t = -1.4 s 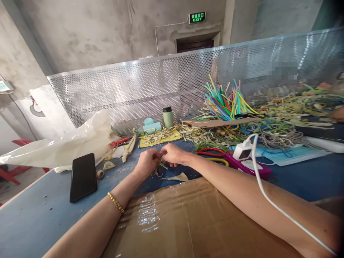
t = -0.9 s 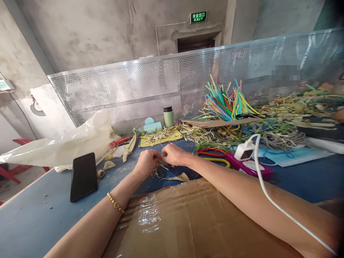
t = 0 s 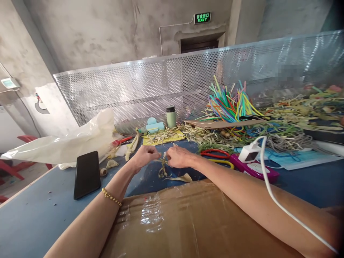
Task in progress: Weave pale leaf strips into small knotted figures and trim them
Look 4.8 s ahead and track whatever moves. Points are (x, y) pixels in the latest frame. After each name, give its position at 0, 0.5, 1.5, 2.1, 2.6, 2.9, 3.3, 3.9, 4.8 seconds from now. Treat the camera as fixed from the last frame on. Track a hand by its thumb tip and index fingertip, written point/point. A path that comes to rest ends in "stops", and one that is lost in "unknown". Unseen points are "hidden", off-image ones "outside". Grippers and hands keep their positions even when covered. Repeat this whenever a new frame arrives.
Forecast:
left hand: (161, 155)/(156, 159) (165, 155)/(161, 160) (163, 164)/(161, 166) (161, 164)/(160, 164) (157, 163)/(159, 157) (160, 166)/(160, 158) (156, 162)/(160, 155) (157, 163)/(159, 165) (152, 161)/(156, 162)
right hand: (172, 163)/(169, 163) (168, 160)/(168, 160) (164, 157)/(167, 158) (162, 162)/(158, 160) (162, 162)/(161, 162) (164, 161)/(163, 163) (165, 162)/(165, 165) (164, 161)/(162, 163) (162, 164)/(160, 165)

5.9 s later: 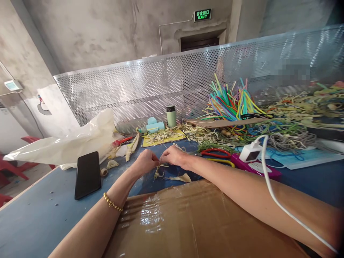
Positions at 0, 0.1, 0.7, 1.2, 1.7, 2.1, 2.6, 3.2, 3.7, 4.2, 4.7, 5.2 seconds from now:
knotted pale leaf figure: (158, 169) (157, 169) (157, 166) (157, 167) (158, 168) (157, 165) (153, 154) (154, 156) (158, 169) (160, 172) (159, 173) (159, 169)
scissors with red and yellow handles: (206, 156) (206, 156) (206, 156) (206, 156) (206, 156) (206, 156) (206, 156) (206, 156) (206, 156) (206, 156) (196, 158) (187, 158)
left hand: (158, 164)/(158, 167) (157, 164)/(158, 167) (149, 162)/(153, 164) (150, 163)/(153, 164) (154, 163)/(153, 164) (151, 160)/(153, 163) (160, 152)/(159, 154) (156, 155)/(155, 157) (163, 164)/(162, 159) (160, 158)/(155, 163) (158, 165)/(160, 167) (154, 164)/(156, 166)
right hand: (162, 162)/(161, 164) (162, 162)/(161, 164) (169, 162)/(167, 165) (165, 161)/(165, 163) (159, 160)/(160, 161) (161, 160)/(160, 162) (159, 146)/(161, 149) (166, 145)/(168, 148) (188, 140)/(186, 137) (214, 161)/(208, 162) (214, 161)/(205, 156) (198, 165)/(192, 154)

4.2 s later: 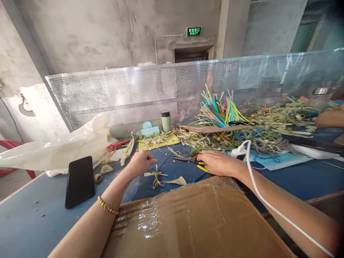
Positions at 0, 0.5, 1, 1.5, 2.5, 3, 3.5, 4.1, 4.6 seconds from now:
knotted pale leaf figure: (156, 176) (155, 176) (155, 173) (155, 170) (157, 169) (156, 168) (154, 167) (156, 167) (152, 169)
scissors with red and yellow handles: (195, 161) (194, 161) (190, 159) (180, 170) (174, 167) stops
left hand: (156, 162)/(151, 167) (154, 168)/(156, 170) (150, 168)/(152, 169) (151, 165)/(152, 168) (155, 164)/(153, 160) (154, 160)/(150, 158) (146, 157)/(145, 156) (151, 167)/(148, 170) (144, 166)/(144, 169)
right hand: (206, 164)/(201, 165) (206, 164)/(199, 159) (192, 168)/(187, 158) (184, 173)/(180, 168) (175, 173)/(172, 166) (175, 173)/(175, 170) (177, 171)/(175, 167) (180, 169)/(176, 164) (178, 171)/(175, 164)

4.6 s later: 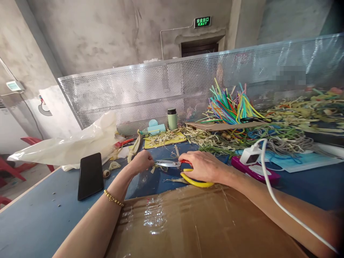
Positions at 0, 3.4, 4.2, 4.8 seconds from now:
knotted pale leaf figure: (158, 167) (153, 136) (168, 136) (177, 130)
scissors with red and yellow handles: (182, 166) (209, 157) stops
left hand: (150, 164)/(150, 168) (155, 144)/(158, 150) (169, 140)/(176, 140) (178, 149)/(182, 149)
right hand: (184, 171)/(181, 163) (186, 159)/(184, 155) (188, 127)/(190, 130) (175, 127)/(177, 130)

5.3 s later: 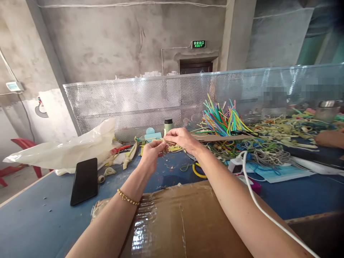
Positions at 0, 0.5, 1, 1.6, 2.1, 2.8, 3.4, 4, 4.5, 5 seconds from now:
knotted pale leaf figure: (164, 140) (164, 140) (165, 140) (167, 143) (163, 145) (164, 145) (162, 144) (165, 146) stops
scissors with red and yellow handles: (196, 164) (196, 164) (196, 164) (196, 164) (199, 163) (193, 148) (186, 152) (185, 155) stops
left hand: (170, 141)/(168, 145) (170, 144)/(167, 145) (171, 147)/(167, 147) (172, 148)/(170, 151) (167, 149)/(165, 150) (167, 149)/(165, 150) (164, 150)/(163, 151) (168, 151)/(166, 153) stops
right hand: (163, 138)/(166, 141) (161, 140)/(166, 143) (164, 137)/(168, 141) (166, 138)/(169, 143) (202, 161)/(204, 163) (193, 148)/(194, 145) (179, 159)/(183, 153) (177, 160)/(182, 156) (177, 160)/(182, 156) (177, 161)/(183, 158)

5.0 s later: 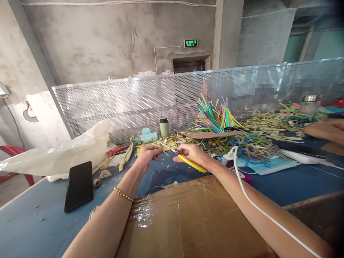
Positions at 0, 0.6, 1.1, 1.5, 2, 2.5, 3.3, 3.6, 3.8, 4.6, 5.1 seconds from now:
knotted pale leaf figure: (161, 146) (157, 145) (144, 138) (146, 139) (146, 138) (154, 143) (155, 144) (156, 144) (156, 144) (151, 142) (150, 139)
scissors with red and yellow handles: (180, 154) (183, 135) (169, 144) (170, 146) (172, 145) (175, 143) (174, 150) (173, 151) (173, 151) (176, 158) (172, 167)
left hand: (163, 150)/(161, 152) (164, 147)/(161, 147) (151, 138)/(148, 138) (153, 140)/(151, 138) (152, 139)/(150, 138) (159, 146)/(158, 147) (157, 148)/(159, 146) (158, 149)/(160, 148) (158, 149)/(160, 148) (154, 141)/(153, 141) (156, 140)/(155, 138)
right hand: (173, 160)/(179, 156) (174, 139)/(179, 136) (161, 148)/(167, 150) (162, 150)/(168, 152) (164, 147)/(170, 150) (167, 145)/(171, 144) (168, 156)/(172, 149) (167, 156)/(171, 150) (166, 156)/(171, 151) (174, 159)/(173, 156) (167, 139)/(163, 141)

